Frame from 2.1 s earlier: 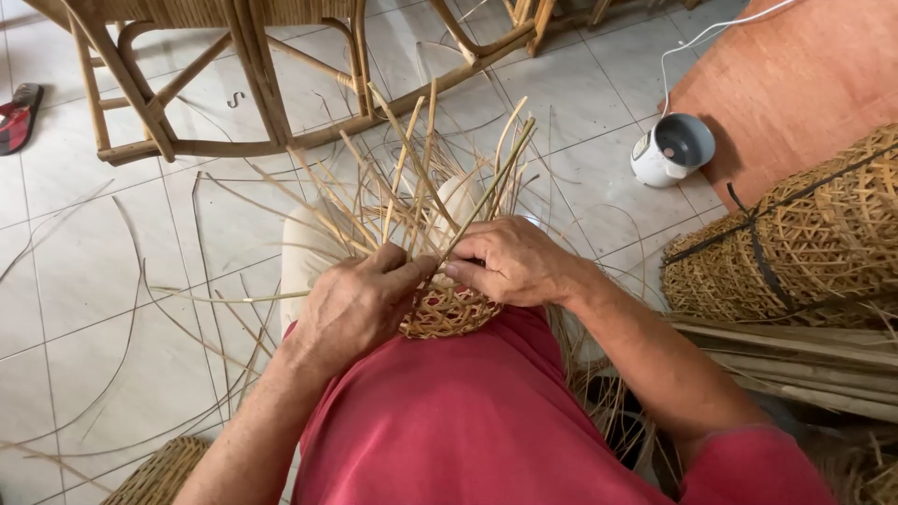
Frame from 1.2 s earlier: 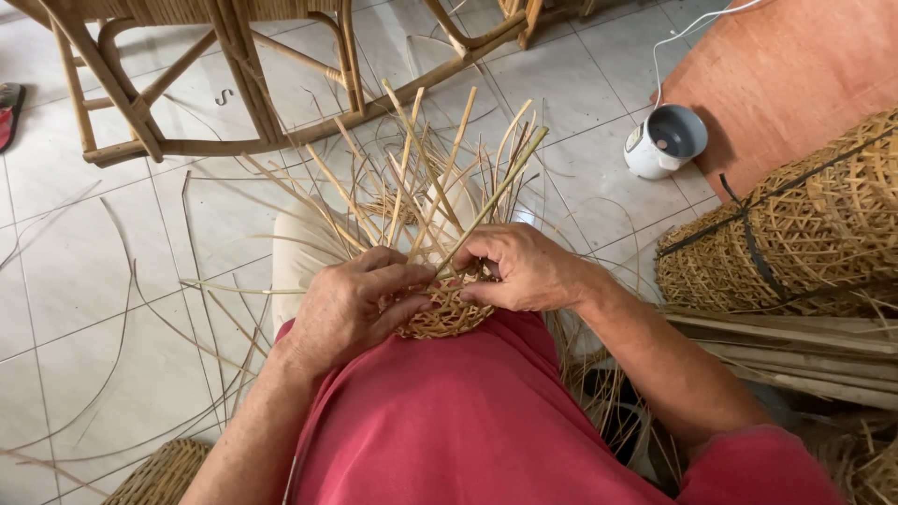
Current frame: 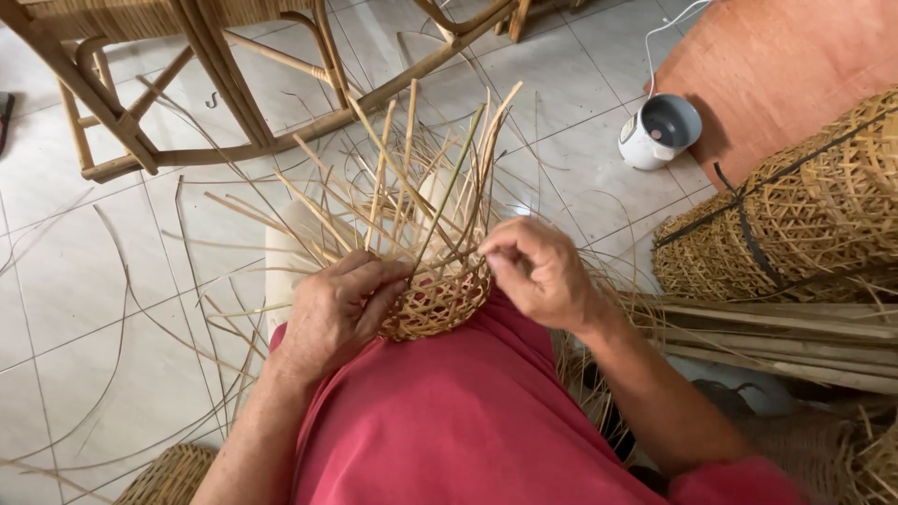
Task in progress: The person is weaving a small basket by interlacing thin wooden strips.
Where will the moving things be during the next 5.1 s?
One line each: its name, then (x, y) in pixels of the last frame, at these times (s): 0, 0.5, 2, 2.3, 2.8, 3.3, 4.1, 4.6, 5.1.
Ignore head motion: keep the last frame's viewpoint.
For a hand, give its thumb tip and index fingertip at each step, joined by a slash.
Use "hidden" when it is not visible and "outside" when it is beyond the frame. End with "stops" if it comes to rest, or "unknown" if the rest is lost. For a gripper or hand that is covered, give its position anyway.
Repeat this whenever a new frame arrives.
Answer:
small unfinished woven basket: (431, 283) (423, 289) (426, 280) (417, 277) (414, 255) (436, 278) (426, 273) (441, 282) (432, 289)
left hand: (402, 281)/(409, 272) (408, 280)/(413, 274) (395, 286)/(404, 274) (422, 323)/(436, 301) (444, 345)/(462, 344) (437, 323)/(460, 304) (457, 390)/(468, 379) (425, 271)/(438, 268) (419, 275)/(430, 274)
right hand: (493, 258)/(480, 251) (456, 267)/(441, 257) (492, 261)/(491, 224) (447, 319)/(464, 219) (502, 274)/(508, 234) (509, 299)/(500, 257) (520, 304)/(527, 266) (552, 264)/(556, 246) (450, 273)/(418, 243)

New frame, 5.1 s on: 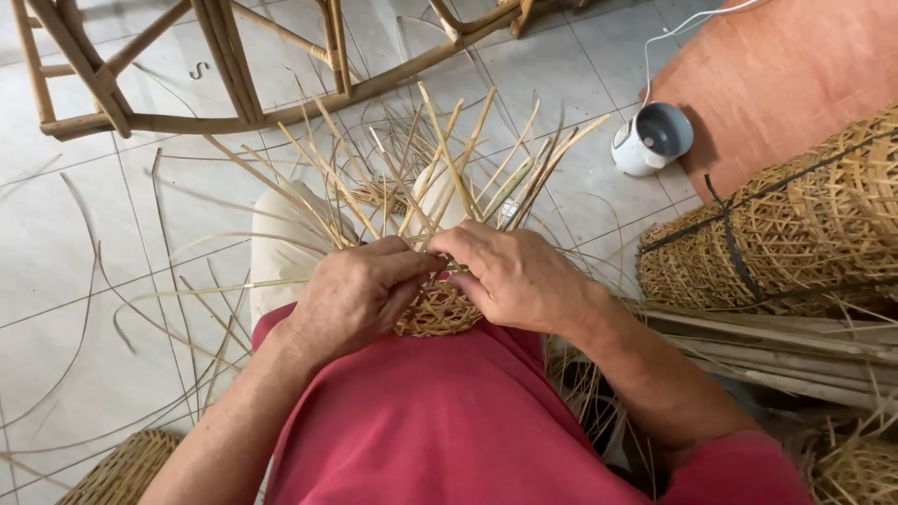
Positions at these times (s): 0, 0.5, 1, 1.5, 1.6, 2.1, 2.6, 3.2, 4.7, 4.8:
small unfinished woven basket: (436, 286) (434, 282) (427, 278) (424, 283) stops
left hand: (425, 271)/(436, 271) (410, 282)/(423, 248) (365, 290)/(374, 248) (422, 204)/(447, 222) (429, 213)/(436, 227) (402, 245)/(403, 231) (396, 274)/(396, 258) (406, 276)/(389, 272) (390, 183)/(365, 207) (392, 185)/(387, 147)
right hand: (455, 271)/(426, 238) (444, 270)/(432, 270) (440, 264)/(435, 269) (434, 267)/(434, 268) (430, 269)/(432, 269) (423, 269)/(423, 268) (428, 265)/(437, 275) (424, 275)/(424, 277) (431, 293)/(436, 280) (433, 289)/(439, 284)

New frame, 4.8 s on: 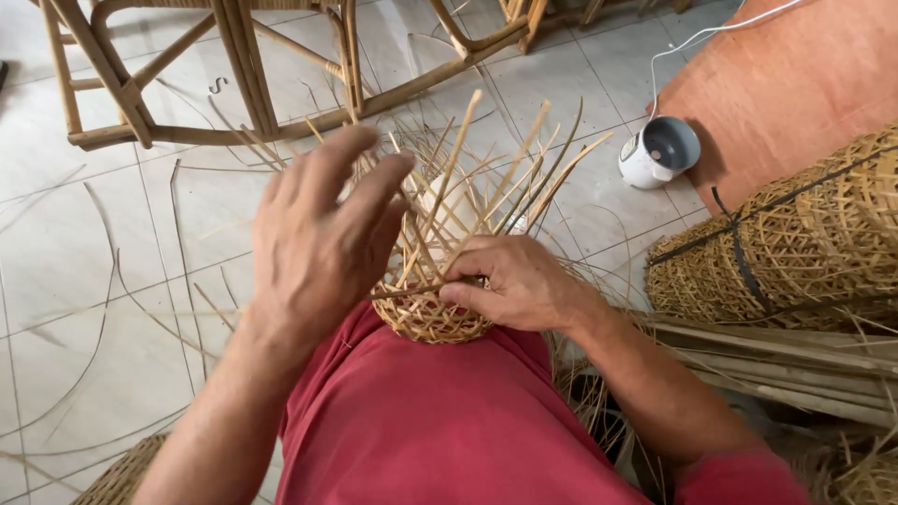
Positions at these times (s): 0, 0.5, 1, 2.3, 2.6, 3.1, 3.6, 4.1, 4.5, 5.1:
small unfinished woven basket: (429, 290) (446, 289) (444, 292) (442, 294) (443, 297) (445, 295) (447, 296) (446, 296) stops
left hand: (404, 193)/(400, 158) (422, 302)/(416, 307) (433, 296)/(420, 282) (443, 276)/(445, 269) (436, 287)/(422, 286) (428, 305)/(429, 263) (439, 298)/(444, 287) (442, 306)/(427, 290) (440, 305)/(419, 290) (439, 287)/(442, 280)
right hand: (441, 295)/(447, 291) (456, 276)/(456, 281) (449, 284)/(441, 288) (449, 286)/(447, 294) (446, 292)/(443, 298) (447, 291)/(444, 293) (453, 287)/(453, 293) (449, 285)/(448, 287) (449, 296)/(453, 283) (441, 286)/(453, 290)

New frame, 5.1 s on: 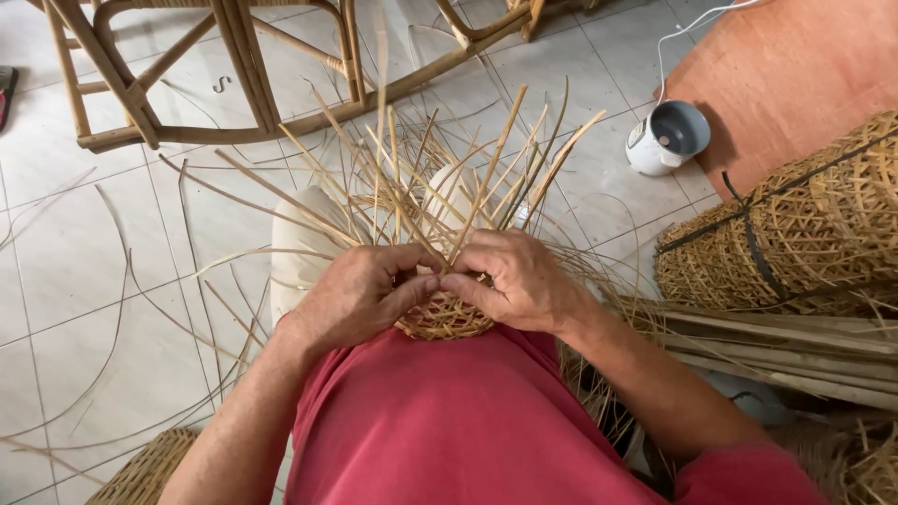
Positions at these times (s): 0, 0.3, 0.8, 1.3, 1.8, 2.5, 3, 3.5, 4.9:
small unfinished woven basket: (442, 290) (438, 290) (442, 289) (455, 286) (458, 287) (458, 288) (464, 282) (452, 290) (455, 287)
left hand: (440, 280)/(445, 273) (435, 273)/(444, 262) (433, 285)/(433, 279) (439, 278)/(448, 273) (444, 279)/(451, 274) (430, 280)/(449, 272) (437, 276)/(451, 268) (424, 270)/(440, 273) (402, 281)/(396, 283)
right hand: (444, 280)/(456, 283) (450, 271)/(462, 286) (455, 260)/(475, 287) (452, 262)/(462, 273) (462, 283)/(471, 285) (470, 254)/(465, 270) (570, 239)/(558, 220) (473, 260)/(444, 251) (461, 279)/(457, 278)

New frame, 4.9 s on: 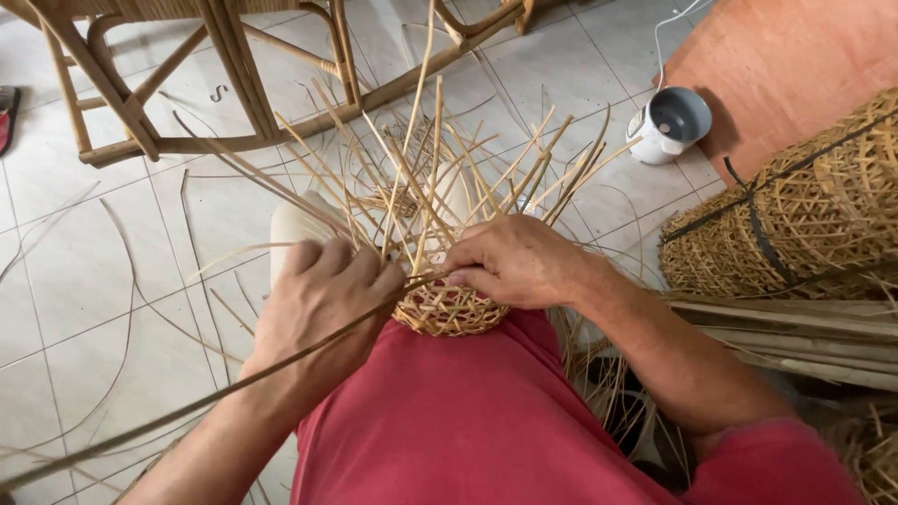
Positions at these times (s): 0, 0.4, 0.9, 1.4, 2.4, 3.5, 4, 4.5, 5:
left hand: (393, 282)/(387, 284) (360, 322)/(358, 317) (435, 309)/(433, 281) (444, 281)/(434, 267) (441, 275)/(444, 262) (431, 268)/(432, 268) (434, 278)/(442, 258) (440, 279)/(447, 260) (441, 278)/(461, 259)
right hand: (454, 278)/(451, 277) (449, 286)/(433, 281) (474, 289)/(473, 286) (465, 288)/(473, 282) (460, 281)/(470, 276) (454, 250)/(475, 277) (464, 258)/(472, 273) (480, 275)/(477, 268) (477, 284)/(470, 272)

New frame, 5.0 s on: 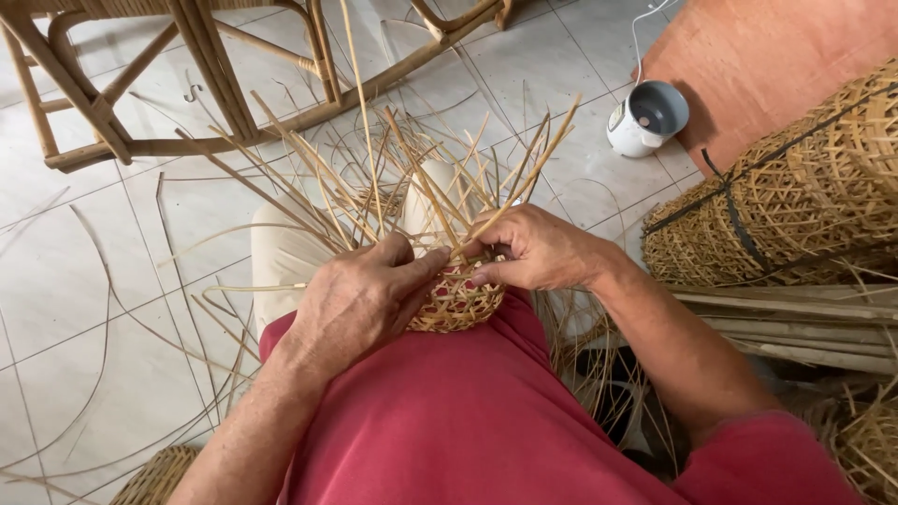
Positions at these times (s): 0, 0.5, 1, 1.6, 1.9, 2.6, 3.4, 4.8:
left hand: (429, 277)/(448, 257) (445, 282)/(456, 263) (440, 280)/(453, 258) (444, 276)/(454, 259) (444, 284)/(435, 246) (449, 284)/(437, 250) (399, 245)/(386, 255) (408, 262)/(389, 262)
right hand: (465, 282)/(457, 271) (473, 286)/(478, 279) (541, 230)/(516, 197) (493, 261)/(468, 247) (466, 277)/(448, 238) (457, 261)/(452, 272) (451, 255)/(438, 262) (441, 263)/(432, 260)

